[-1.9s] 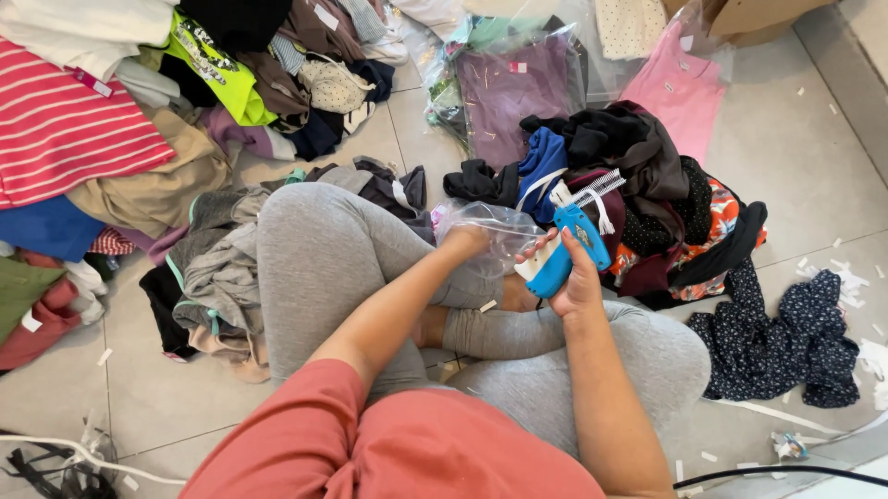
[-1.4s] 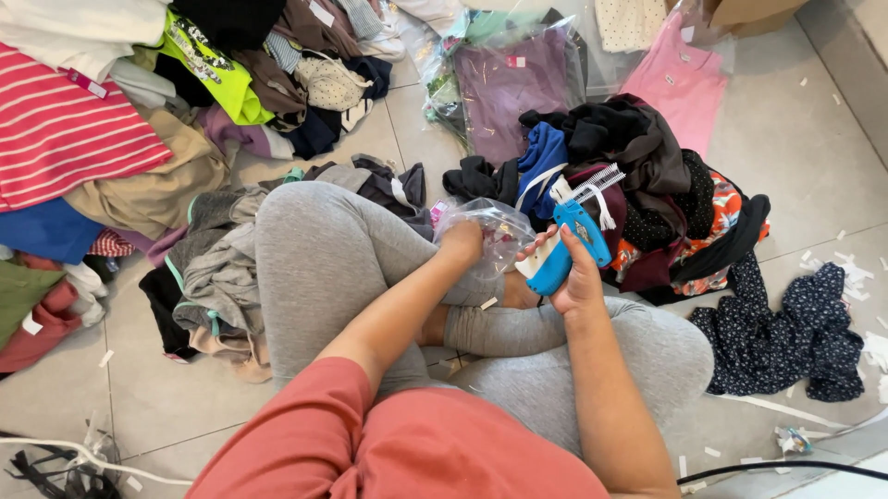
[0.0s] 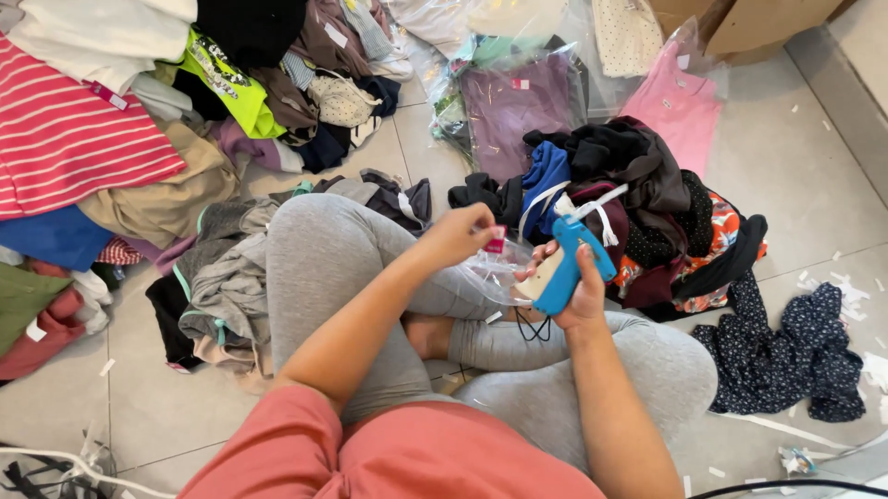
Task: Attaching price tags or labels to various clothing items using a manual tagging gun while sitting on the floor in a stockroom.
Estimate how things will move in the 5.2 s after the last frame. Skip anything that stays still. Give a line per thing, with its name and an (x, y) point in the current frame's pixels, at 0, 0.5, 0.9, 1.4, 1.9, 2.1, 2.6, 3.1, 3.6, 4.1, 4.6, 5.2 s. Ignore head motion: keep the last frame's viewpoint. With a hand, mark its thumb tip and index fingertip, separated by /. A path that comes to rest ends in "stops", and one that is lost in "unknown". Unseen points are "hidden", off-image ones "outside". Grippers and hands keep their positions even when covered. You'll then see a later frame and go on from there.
blue tagging gun: (570, 263) (511, 275) (520, 269) (524, 267) (527, 266) (529, 266) (542, 258) (542, 257) (527, 264) stops
small pink price tag: (495, 240) (473, 219) (486, 221) (491, 218) (491, 217) (494, 219) (500, 225) (499, 232) (492, 226) (479, 221) stops
left hand: (496, 232)/(494, 229) (467, 215)/(473, 204) (478, 228)/(483, 212) (482, 227)/(487, 207) (481, 223)/(486, 207) (481, 222)/(489, 211) (489, 232)/(494, 218) (491, 244)/(500, 217) (489, 228)/(492, 219) (480, 222)/(482, 214) stops
right hand: (587, 248)/(549, 252) (506, 268)/(485, 276) (525, 255)/(497, 264) (531, 253)/(500, 262) (537, 251)/(504, 259) (538, 252)/(505, 260) (568, 246)/(511, 231) (566, 247)/(513, 228) (528, 256)/(501, 239) (508, 264)/(498, 241) (511, 262)/(533, 234) (510, 261)/(538, 233)

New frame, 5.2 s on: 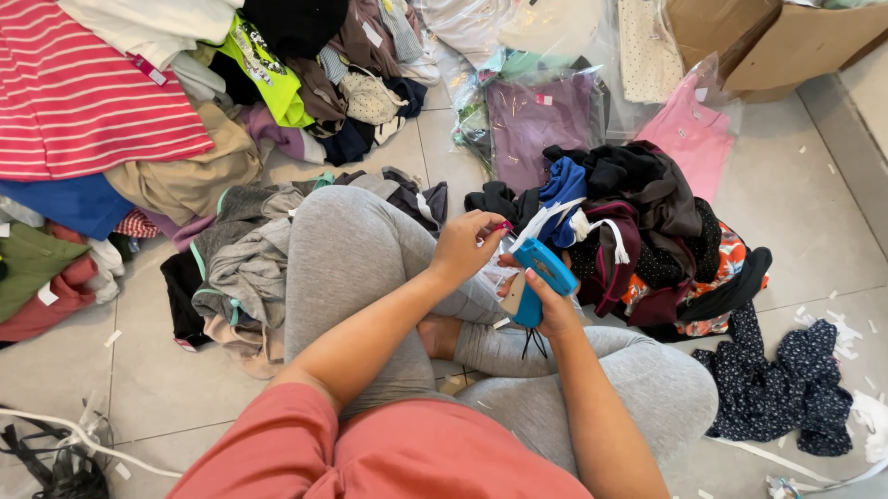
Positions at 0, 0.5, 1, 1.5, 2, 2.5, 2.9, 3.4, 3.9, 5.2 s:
left hand: (503, 230)/(507, 222) (504, 232)/(510, 221) (508, 236)/(515, 224) (512, 240)/(523, 233) (510, 248)/(527, 232) (516, 254)/(525, 229) (515, 254)/(530, 231) (517, 258)/(525, 232) (521, 261)/(524, 231) (521, 265)/(518, 231)
right hand: (527, 269)/(554, 246) (527, 269)/(537, 245) (527, 267)/(510, 253) (523, 268)/(546, 248) (505, 268)/(550, 250) (525, 263)/(511, 252) (510, 263)/(559, 245) (512, 266)/(517, 255) (508, 266)/(512, 256) (507, 265)/(508, 253)

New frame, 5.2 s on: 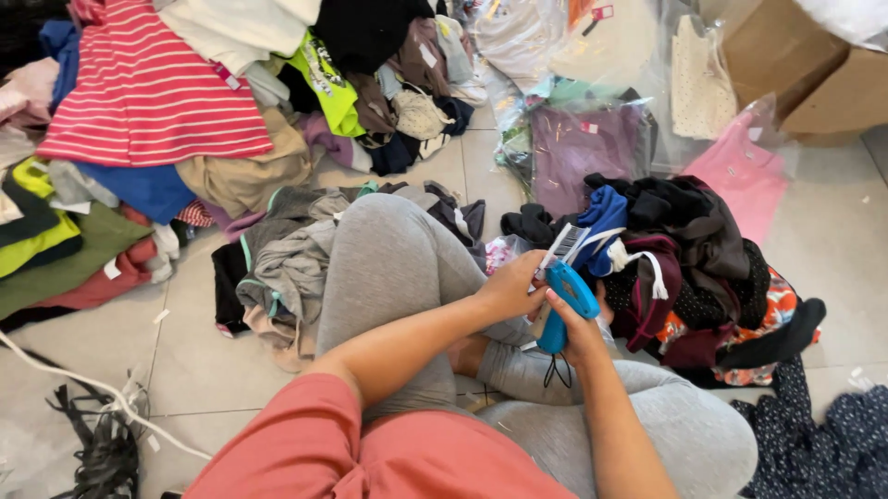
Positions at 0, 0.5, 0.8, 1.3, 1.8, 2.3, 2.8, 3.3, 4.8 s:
left hand: (552, 289)/(553, 255) (551, 289)/(555, 255) (552, 289)/(556, 256) (554, 289)/(559, 259) (553, 295)/(558, 261) (550, 296)/(555, 263) (548, 297)/(552, 268) (546, 296)/(553, 268) (546, 298)/(550, 275)

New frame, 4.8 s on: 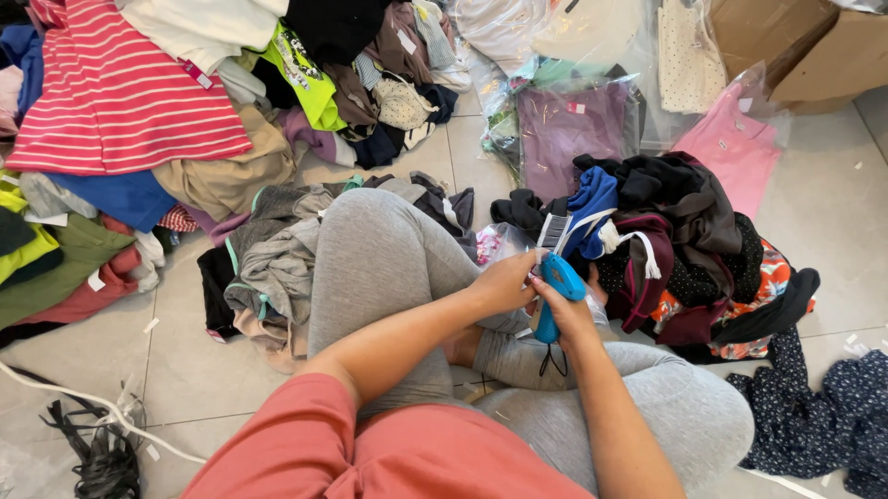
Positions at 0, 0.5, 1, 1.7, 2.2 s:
blue tagging gun: (556, 290) (555, 290) (557, 288) (566, 287) (633, 282)
left hand: (539, 286)/(542, 262) (538, 286)/(542, 261) (544, 280)/(545, 254) (535, 277)/(535, 234) (511, 223)/(509, 212)
right hand: (523, 277)/(534, 274) (523, 277)/(535, 273) (527, 277)/(536, 274) (541, 269)/(543, 271) (626, 259)/(611, 257)

